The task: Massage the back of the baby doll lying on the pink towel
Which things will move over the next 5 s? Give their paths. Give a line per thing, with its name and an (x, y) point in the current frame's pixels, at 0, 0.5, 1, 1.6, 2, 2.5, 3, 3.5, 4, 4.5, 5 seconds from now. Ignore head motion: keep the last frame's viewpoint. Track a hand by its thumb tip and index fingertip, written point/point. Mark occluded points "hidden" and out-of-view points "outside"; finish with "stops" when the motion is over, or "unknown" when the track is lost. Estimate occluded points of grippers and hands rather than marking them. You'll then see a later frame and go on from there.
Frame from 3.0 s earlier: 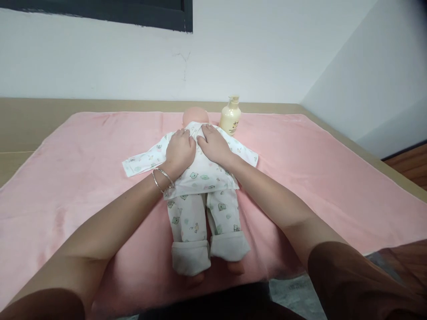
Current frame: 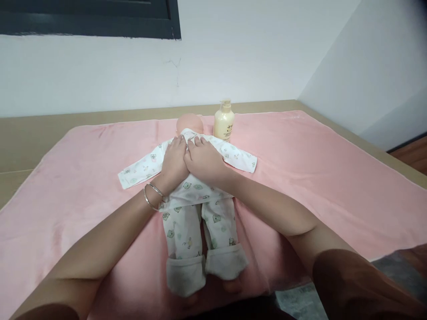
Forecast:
left hand: (189, 151)/(188, 138) (191, 152)/(190, 141) (189, 152)/(190, 139) (186, 153)/(186, 142) (190, 159)/(188, 144) (188, 157)/(189, 143) (192, 162)/(189, 145) (186, 154)/(187, 140) (186, 156)/(188, 143) (188, 161)/(188, 146) (178, 143)/(179, 136)
right hand: (188, 151)/(188, 142) (192, 148)/(190, 143) (195, 142)/(192, 133) (189, 147)/(190, 138) (191, 144)/(191, 141) (192, 144)/(188, 140) (188, 149)/(186, 144) (186, 155)/(185, 143) (191, 147)/(191, 137) (191, 142)/(184, 140) (183, 160)/(182, 144)

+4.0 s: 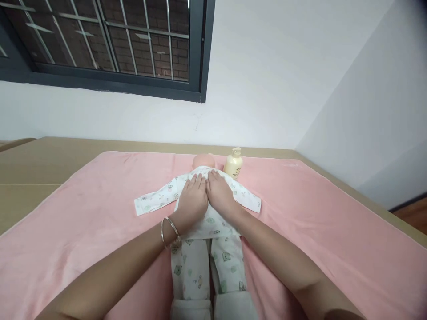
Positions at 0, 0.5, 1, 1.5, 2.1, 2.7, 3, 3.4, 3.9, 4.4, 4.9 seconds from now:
left hand: (203, 190)/(204, 178) (203, 195)/(205, 181) (196, 177)/(197, 171) (198, 180)/(195, 171) (198, 181)/(196, 180) (199, 179)/(204, 177) (203, 183)/(206, 176) (207, 187)/(209, 178) (206, 183)/(209, 174) (203, 186)/(205, 175) (204, 187)/(206, 175)
right hand: (208, 183)/(207, 173) (209, 178)/(202, 175) (200, 194)/(199, 179) (204, 180)/(209, 171) (205, 180)/(211, 178) (202, 188)/(202, 175) (205, 182)/(204, 173) (211, 179)/(209, 172) (209, 187)/(207, 172) (210, 180)/(208, 171) (209, 181)/(209, 171)

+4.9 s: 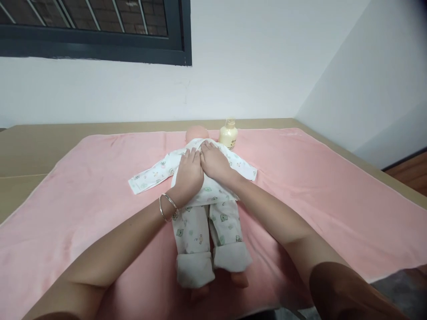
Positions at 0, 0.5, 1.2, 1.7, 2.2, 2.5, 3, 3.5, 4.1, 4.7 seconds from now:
baby doll in white patterned pajamas: (204, 198) (202, 201) (202, 208) (201, 207) (202, 207) stops
left hand: (195, 163)/(197, 150) (195, 168)/(197, 155) (193, 172)/(193, 159) (191, 155)/(186, 150) (192, 157)/(186, 150) (193, 157)/(191, 156) (198, 161)/(192, 151) (193, 156)/(190, 149) (194, 155)/(196, 153) (193, 156)/(193, 156)
right hand: (200, 155)/(199, 146) (199, 161)/(198, 149) (198, 169)/(197, 155) (197, 159)/(203, 151) (201, 160)/(207, 161) (201, 155)/(205, 152) (201, 154)/(204, 157) (200, 154)/(202, 152) (200, 160)/(204, 156) (200, 158)/(202, 156)

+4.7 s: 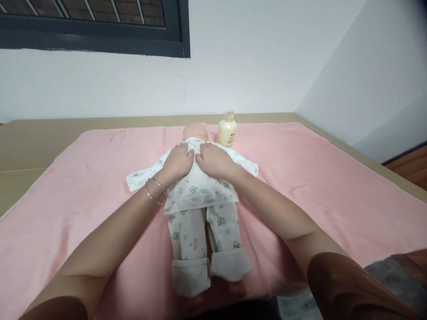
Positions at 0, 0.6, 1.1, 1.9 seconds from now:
left hand: (191, 150)/(191, 151) (193, 152)/(193, 151) (193, 153)/(193, 155) (184, 139)/(189, 140)
right hand: (198, 152)/(200, 151) (200, 148)/(200, 148) (197, 149)/(200, 142) (193, 152)/(189, 140)

